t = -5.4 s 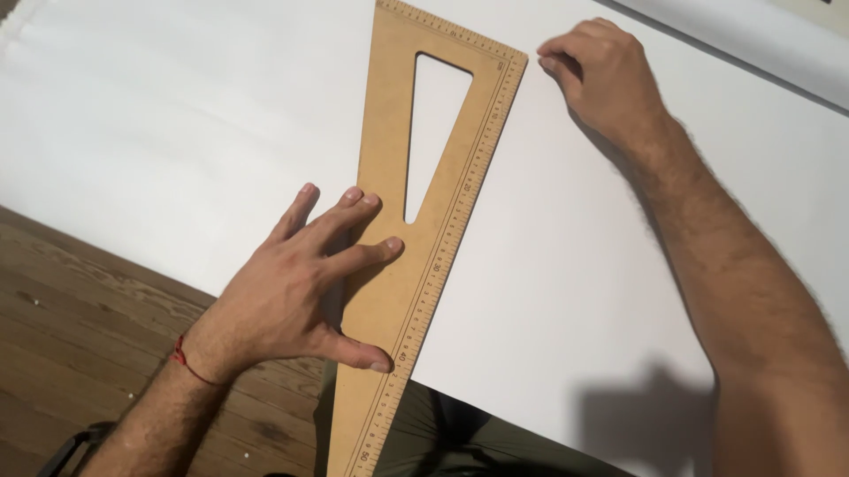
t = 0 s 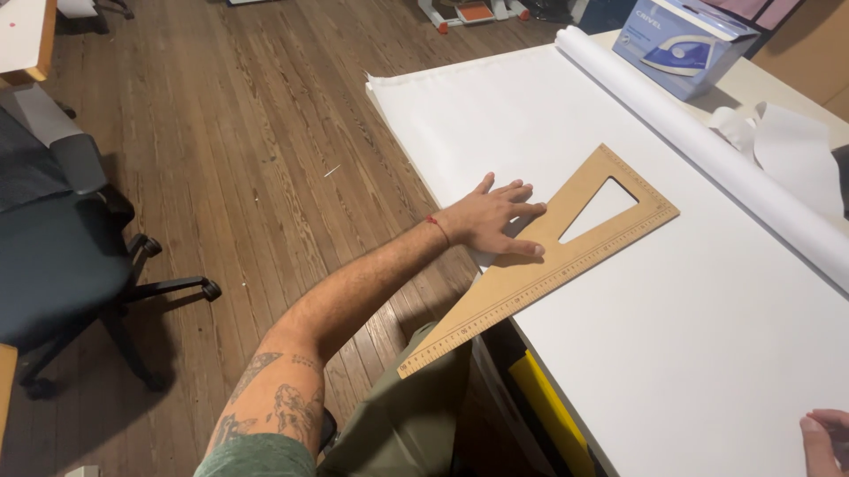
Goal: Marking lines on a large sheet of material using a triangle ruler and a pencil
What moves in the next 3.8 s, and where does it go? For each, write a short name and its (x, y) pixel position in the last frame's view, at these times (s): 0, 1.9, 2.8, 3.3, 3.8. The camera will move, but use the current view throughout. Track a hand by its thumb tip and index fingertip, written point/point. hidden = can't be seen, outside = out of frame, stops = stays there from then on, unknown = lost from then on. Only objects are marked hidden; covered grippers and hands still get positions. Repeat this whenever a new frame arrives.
wooden triangle ruler: (550, 252) (558, 288) (568, 285) stops
small red marking chalk: (808, 416) (783, 400) (736, 291) (714, 242) (710, 241)
left hand: (541, 252)/(546, 210) (569, 307)/(558, 240) (576, 301)/(562, 237) (577, 296)/(561, 232) (575, 294)/(569, 235)
right hand: (807, 420)/(811, 416) (787, 411)/(784, 402) unknown

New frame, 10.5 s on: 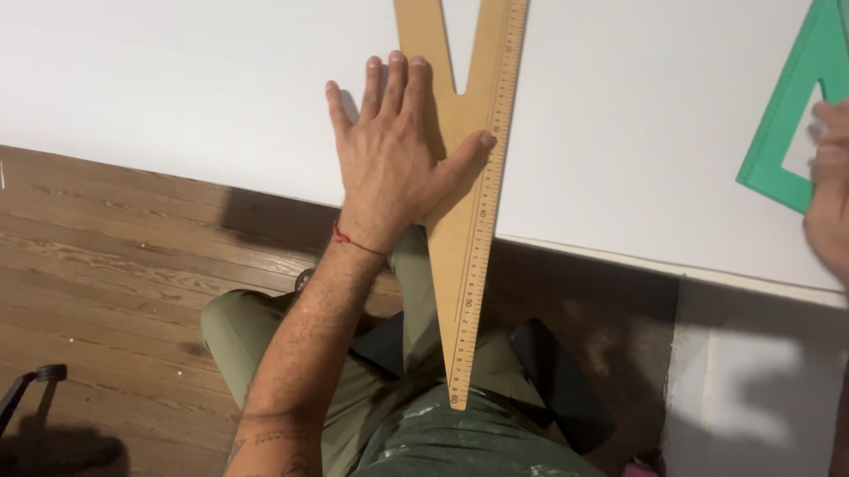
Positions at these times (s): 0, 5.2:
left hand: (492, 135)/(418, 57) outside

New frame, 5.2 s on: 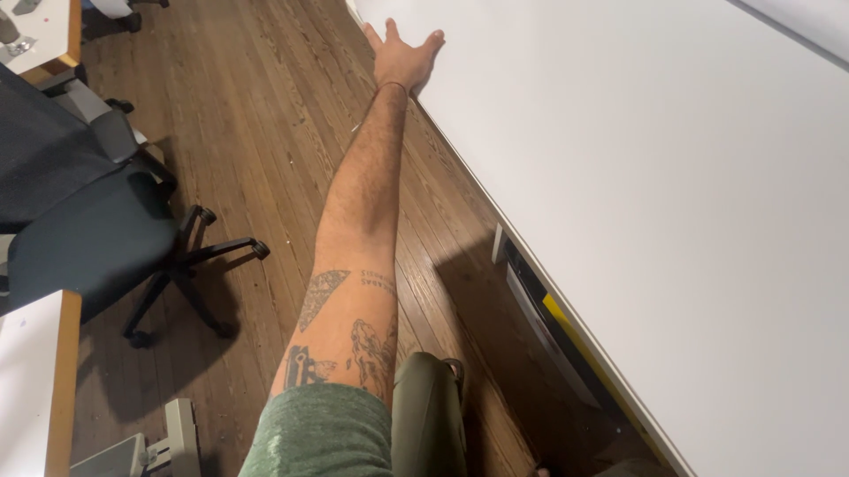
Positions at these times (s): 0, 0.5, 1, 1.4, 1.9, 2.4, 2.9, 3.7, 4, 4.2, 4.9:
left hand: (440, 33)/(388, 22) (522, 103)/(491, 71) (744, 454)/(773, 369) outside/(761, 389) outside/(767, 397) outside outside outside outside outside outside

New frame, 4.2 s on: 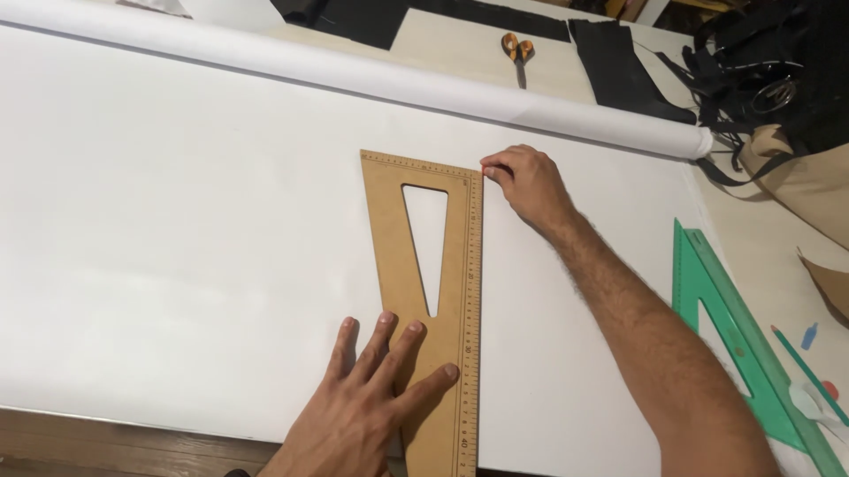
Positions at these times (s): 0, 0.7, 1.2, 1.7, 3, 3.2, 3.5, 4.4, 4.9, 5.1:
wooden triangle ruler: (434, 335) (436, 337) (429, 339) (418, 334) (420, 325) (423, 326) (421, 323) (426, 324) (424, 327) (420, 329)
small red marking chalk: (484, 167) (485, 170) (529, 173) (729, 354) (600, 457) (592, 453) (591, 452) (590, 436) (597, 435) (606, 352)
green plastic set square: (720, 331) (720, 331) (720, 331) (737, 337) (636, 340) stops
green straight ruler: (759, 344) (759, 344) (759, 344) (787, 358) (711, 370) stops
left hand: (426, 433)/(453, 368) outside/(457, 368) outside/(454, 371) outside/(442, 368) outside/(453, 362) outside/(453, 364) outside/(451, 361) outside/(450, 366) outside/(450, 365) outside/(446, 368)
right hand: (487, 170)/(483, 166) (487, 170)/(482, 167) (534, 171)/(532, 170) (730, 356)/(724, 358) (605, 467)/(605, 455) (598, 463)/(597, 453) (591, 452)/(589, 456) (594, 443)/(596, 436) (603, 438)/(607, 431) (610, 362)/(615, 351)

